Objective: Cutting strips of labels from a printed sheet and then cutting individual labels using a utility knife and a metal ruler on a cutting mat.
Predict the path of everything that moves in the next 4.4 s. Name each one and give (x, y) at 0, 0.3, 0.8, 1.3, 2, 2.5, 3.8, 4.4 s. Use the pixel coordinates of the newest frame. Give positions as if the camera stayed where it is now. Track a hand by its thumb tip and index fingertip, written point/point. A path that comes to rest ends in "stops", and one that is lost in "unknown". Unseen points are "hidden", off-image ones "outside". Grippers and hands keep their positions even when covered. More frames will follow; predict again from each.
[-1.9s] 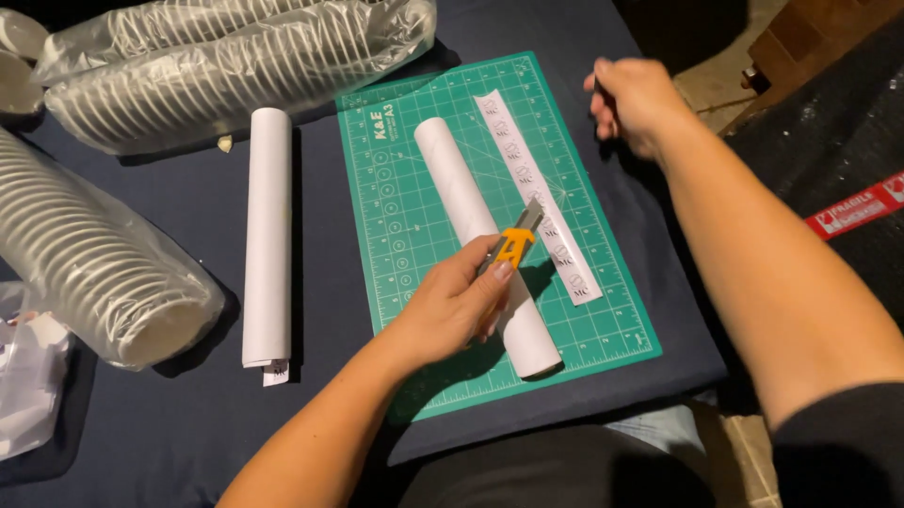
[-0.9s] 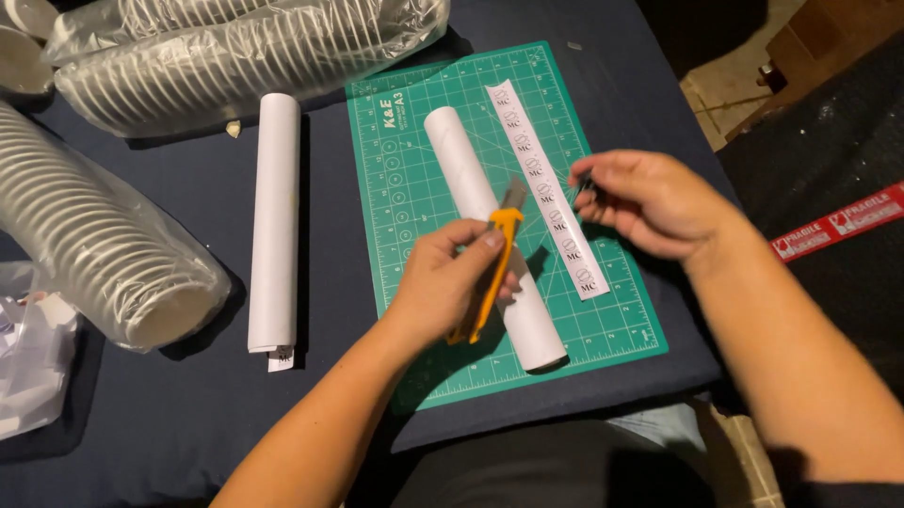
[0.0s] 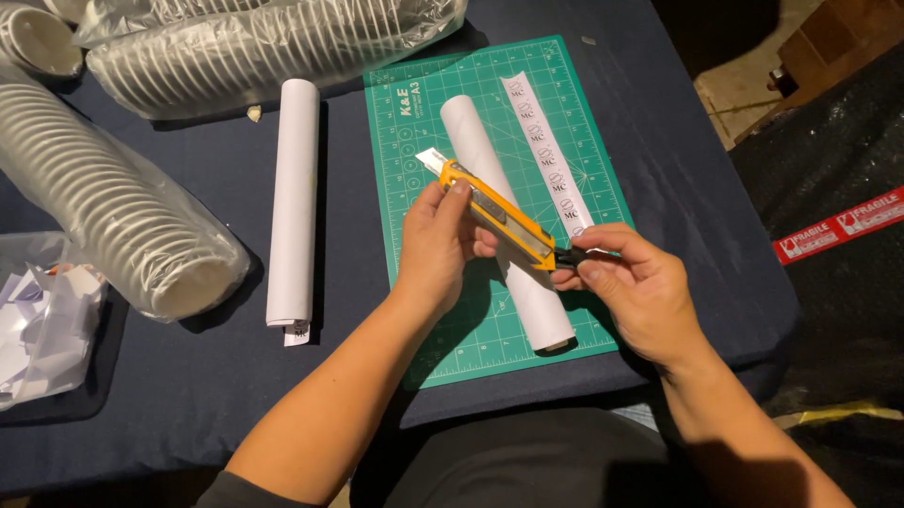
yellow utility knife: (494, 212) (498, 215) (494, 209) (499, 211) (520, 233) (617, 235) (562, 186) (540, 188)
left hand: (463, 180)/(473, 194) (469, 186)/(480, 196) (458, 183)/(471, 191) (465, 187)/(475, 194) (505, 212)/(504, 224) (547, 256)/(532, 258) (541, 282)/(528, 261) (521, 279)/(516, 256)
right hand: (585, 266)/(578, 243) (561, 277)/(566, 256) (566, 271)/(584, 258) (559, 264)/(581, 257) (542, 289)/(572, 232) (582, 280)/(601, 283) (535, 233)/(551, 224) (529, 238)/(529, 220)

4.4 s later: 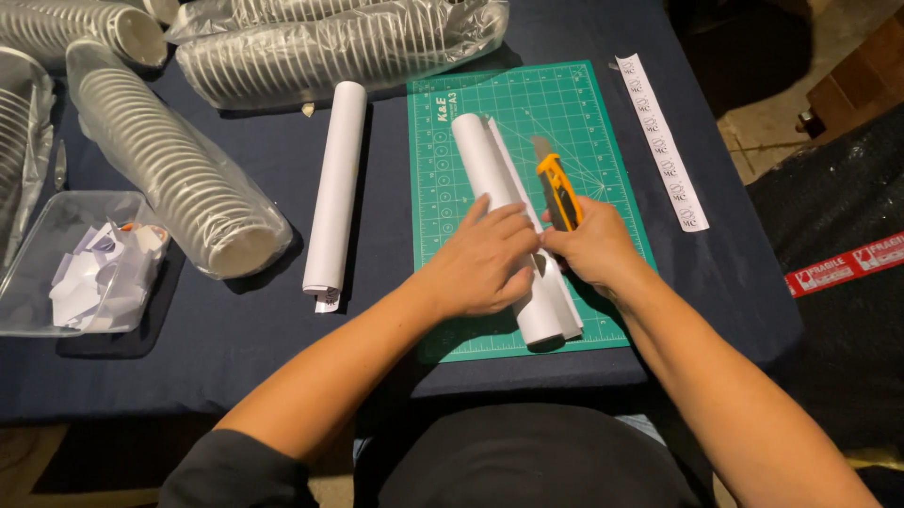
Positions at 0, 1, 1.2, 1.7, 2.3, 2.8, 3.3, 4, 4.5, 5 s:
yellow utility knife: (558, 193) (636, 189) (623, 195) (593, 224) (586, 311) (611, 281) (598, 282) (588, 319) stops
metal ruler: hidden (598, 218) (591, 222) (574, 237) (571, 228) (571, 229) (559, 213) (563, 214) stops
left hand: (533, 272)/(530, 252) (513, 216)/(507, 209) (507, 214)/(515, 212) (553, 213)/(535, 173) (573, 224)/(550, 165) (569, 210)/(544, 155) (558, 194)/(540, 152) (555, 191)/(529, 142) stops
right hand: (544, 237)/(545, 222) (619, 232)/(621, 219) (614, 235)/(621, 223) (584, 259)/(605, 257) (606, 300)/(607, 288) (623, 302)/(623, 292) (612, 297)/(602, 279) (593, 324)/(601, 306) stops

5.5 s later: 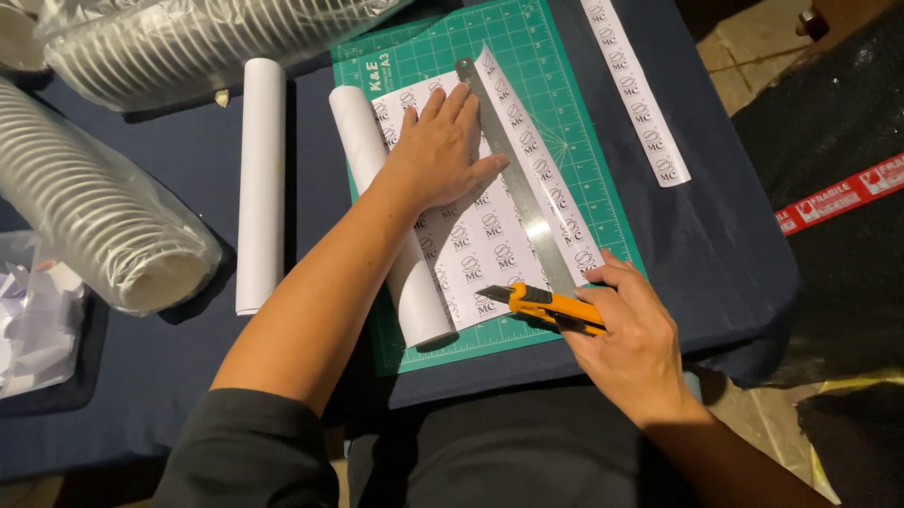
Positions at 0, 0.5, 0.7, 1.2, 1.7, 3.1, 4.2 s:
yellow utility knife: (551, 306) (550, 307) (550, 307) (551, 306) (550, 306) (539, 110) (484, 89)
left hand: (507, 159)/(473, 95) (506, 159)/(474, 93) (506, 158)/(474, 95) (506, 158)/(473, 95) (506, 158)/(473, 96) (518, 204)/(470, 105) (518, 204)/(477, 84)
right hand: (575, 308)/(580, 293) (575, 307)/(580, 293) (572, 308)/(579, 293) (567, 310)/(578, 294) (566, 310)/(577, 294) (546, 155)/(536, 160) (505, 110)/(492, 69)

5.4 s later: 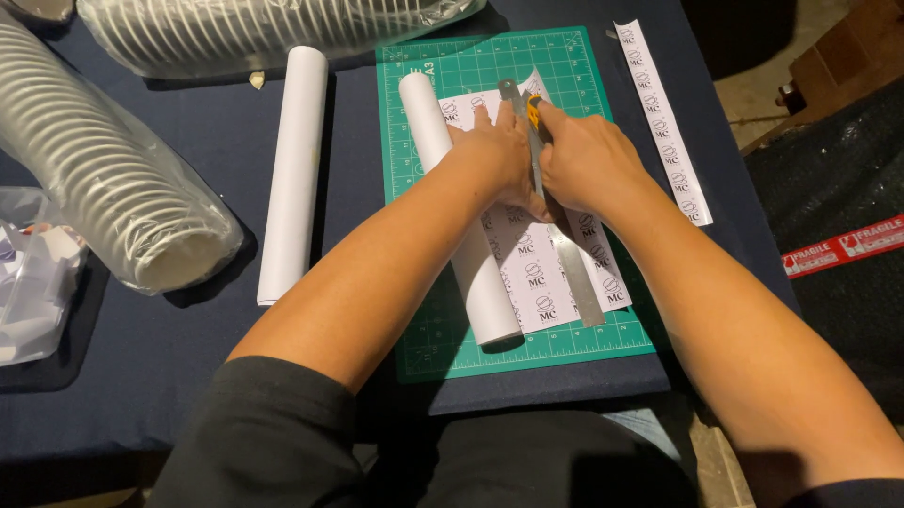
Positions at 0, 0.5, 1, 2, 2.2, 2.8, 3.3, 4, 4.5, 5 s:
yellow utility knife: (537, 121) (549, 149) (564, 187) (608, 302) (614, 321) (631, 369) (687, 297) (716, 225) (574, 295) (565, 297)
rolled printed label sheet: (511, 212) (511, 212) (511, 212) (511, 212) (511, 212) (511, 212) (511, 212) (511, 212) (488, 218) (487, 220)
metal ruler: (549, 206) (549, 206) (549, 206) (549, 206) (549, 206) (549, 206) (549, 206) (549, 206) (538, 201) (523, 205)
strip of printed labels: hidden hidden hidden hidden hidden (575, 191) (575, 191) (646, 157) (657, 166) (657, 166)
left hand: (554, 225)/(519, 124) (552, 224)/(515, 126) (560, 228)/(523, 124) (565, 229)/(519, 125) (566, 230)/(521, 126) (565, 231)/(521, 131) (567, 229)/(526, 128) (557, 220)/(518, 127) (521, 195)/(485, 152) (523, 182)/(489, 147)
right hand: (556, 146)/(543, 117) (569, 182)/(554, 143) (585, 231)/(574, 178) (625, 361)/(615, 293) (633, 384)/(623, 313) (668, 434)/(649, 361) (671, 333)/(692, 293) (699, 252)/(713, 271) (580, 315)/(598, 279) (571, 319)/(582, 290)

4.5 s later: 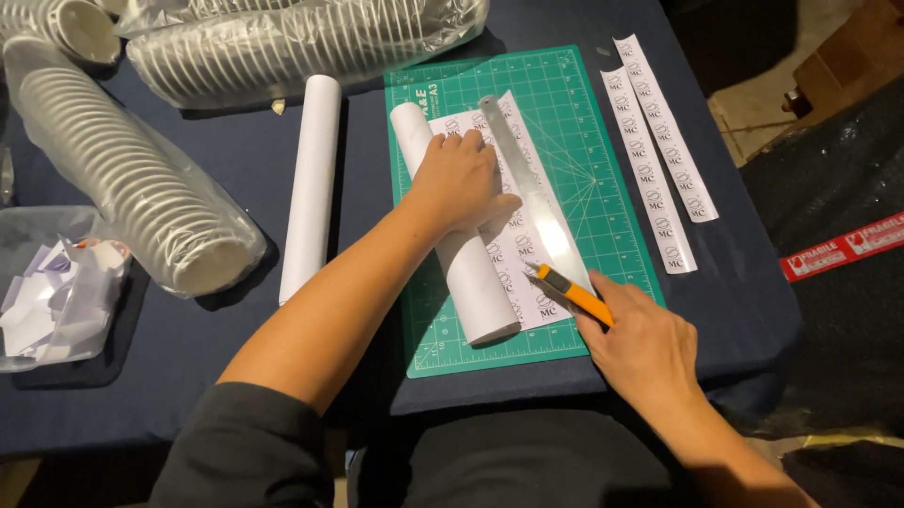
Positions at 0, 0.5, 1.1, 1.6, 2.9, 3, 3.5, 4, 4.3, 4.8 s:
yellow utility knife: (572, 294) (563, 295) (554, 315) (559, 317) (550, 328) (550, 328) (549, 328) (548, 329) (549, 329) (595, 304)
metal ruler: (535, 206) (522, 211) stops
left hand: (520, 202)/(485, 164) (520, 190)/(488, 158) (517, 195)/(481, 155) (516, 196)/(483, 149) (514, 197)/(485, 144) (514, 197)/(486, 144) (515, 198)/(485, 141) (515, 198)/(481, 153) (515, 197)/(483, 146) (522, 225)/(485, 136)
right hand: (579, 312)/(595, 278) (570, 316)/(580, 289) (557, 331)/(562, 295) (567, 332)/(572, 306) (568, 339)/(573, 323) (568, 341)/(574, 321) (569, 341)/(574, 326) (564, 344)/(573, 326) (563, 342)/(573, 325) (578, 321)/(579, 305)

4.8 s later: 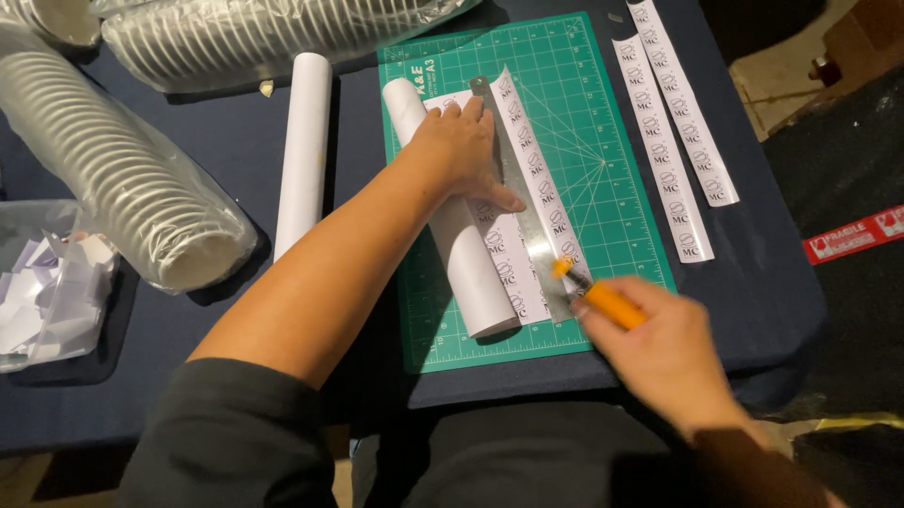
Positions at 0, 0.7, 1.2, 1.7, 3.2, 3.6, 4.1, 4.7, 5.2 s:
yellow utility knife: (602, 296) (509, 107) (505, 105) (497, 104) (523, 180) (542, 216) (564, 276) (591, 342) (603, 367)
left hand: (525, 212)/(486, 116) (526, 208)/(487, 123) (525, 208)/(486, 119) (528, 215)/(495, 113) (530, 217)/(493, 140) (534, 216)/(492, 150) stops
right hand: (583, 315)/(585, 297) (519, 131)/(514, 91) (516, 127)/(511, 91) (515, 122)/(506, 115) (542, 210)/(533, 161) (556, 254)/(548, 199) (576, 322)/(565, 254) (605, 394)/(596, 324) (620, 421)/(611, 351)

